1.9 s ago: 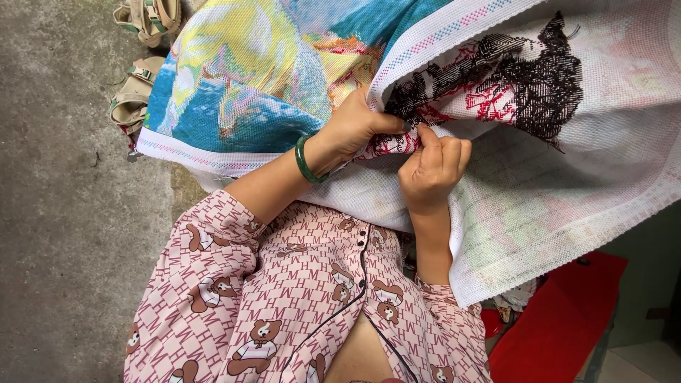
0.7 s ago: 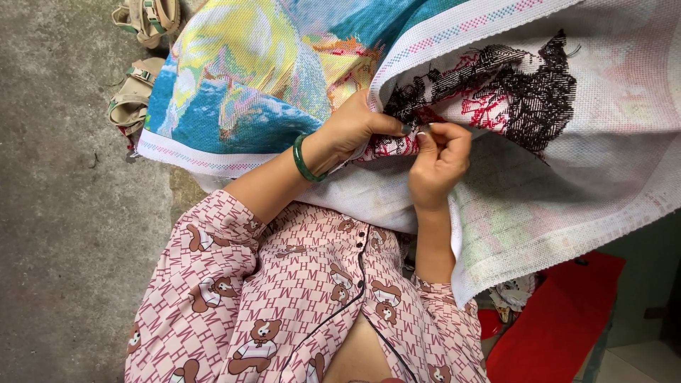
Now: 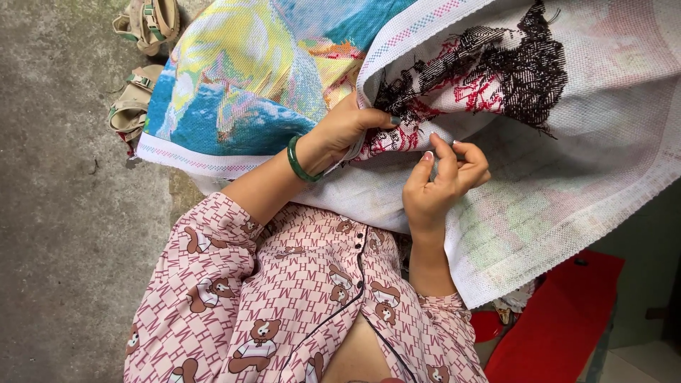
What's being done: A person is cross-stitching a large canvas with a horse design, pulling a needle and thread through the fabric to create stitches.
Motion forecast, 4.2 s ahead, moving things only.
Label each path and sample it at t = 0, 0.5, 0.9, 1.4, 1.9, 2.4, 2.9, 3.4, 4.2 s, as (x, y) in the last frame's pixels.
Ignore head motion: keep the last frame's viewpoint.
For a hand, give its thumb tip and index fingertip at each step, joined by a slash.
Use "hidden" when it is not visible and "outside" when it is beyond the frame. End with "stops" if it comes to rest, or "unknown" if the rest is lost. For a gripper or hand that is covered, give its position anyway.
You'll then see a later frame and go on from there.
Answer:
large cross-stitch canvas: (420, 98) (420, 100) (422, 99) (423, 99) (427, 93) (429, 91) (426, 89) (424, 91) (436, 94)
left hand: (397, 124)/(390, 104) (397, 129)/(395, 107) (394, 125)/(393, 103) (399, 127)/(396, 104) (403, 138)/(401, 101) (411, 142)/(404, 103) (399, 130)/(398, 97) (402, 124)/(391, 93) (408, 135)/(407, 105)
right hand: (428, 153)/(430, 135) (420, 154)/(421, 137) (420, 151)/(421, 140) (417, 152)/(418, 134) (404, 123)/(407, 116) (405, 119)/(405, 126) (408, 119)/(417, 112) (300, 222)/(293, 228) (392, 129)/(387, 130)

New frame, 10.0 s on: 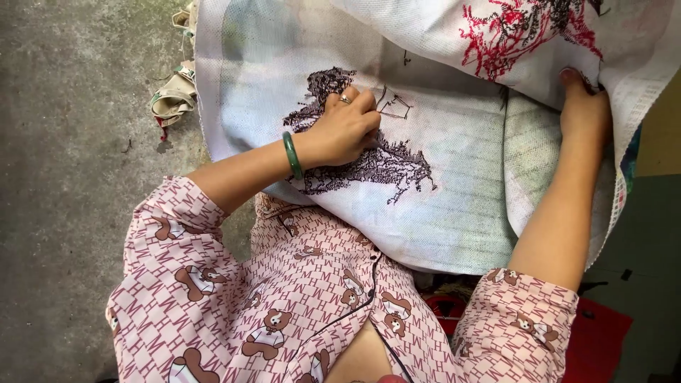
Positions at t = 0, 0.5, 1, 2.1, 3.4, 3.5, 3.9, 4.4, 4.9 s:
needle with black thread: (381, 104) (365, 127) hidden hidden (411, 120) (414, 121) (419, 123) (427, 124) (428, 126)
left hand: (374, 137)/(369, 133) (356, 127)/(350, 121) (366, 86)/(393, 39) (378, 141)/(378, 134) (372, 99)/(387, 84) (369, 103)/(385, 87) (395, 140)/(398, 132) (364, 122)/(400, 86) (355, 110)/(378, 87)
right hand: (569, 72)/(584, 77) (553, 98)/(576, 90) (518, 128)/(579, 124) (397, 145)/(398, 135) (417, 125)/(418, 120) (421, 124)/(424, 121) (437, 119)/(439, 116) (450, 121)/(448, 117) (456, 122)/(455, 125)

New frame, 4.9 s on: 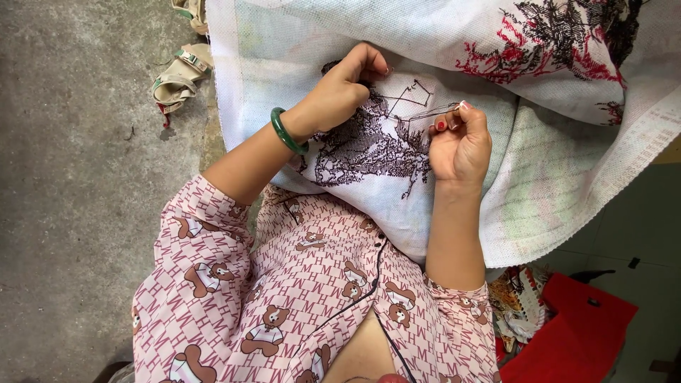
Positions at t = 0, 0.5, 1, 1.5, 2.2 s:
needle with black thread: (436, 112) (441, 112) (444, 115) (434, 129) hidden
left hand: (358, 96)/(383, 72) (355, 86)/(380, 10) (359, 75)/(379, 6) (362, 81)/(388, 60) unknown
right hand: (466, 109)/(465, 112) (473, 111)/(472, 120) (477, 114)/(475, 122) (467, 133)/(470, 143) (468, 166)/(489, 145)

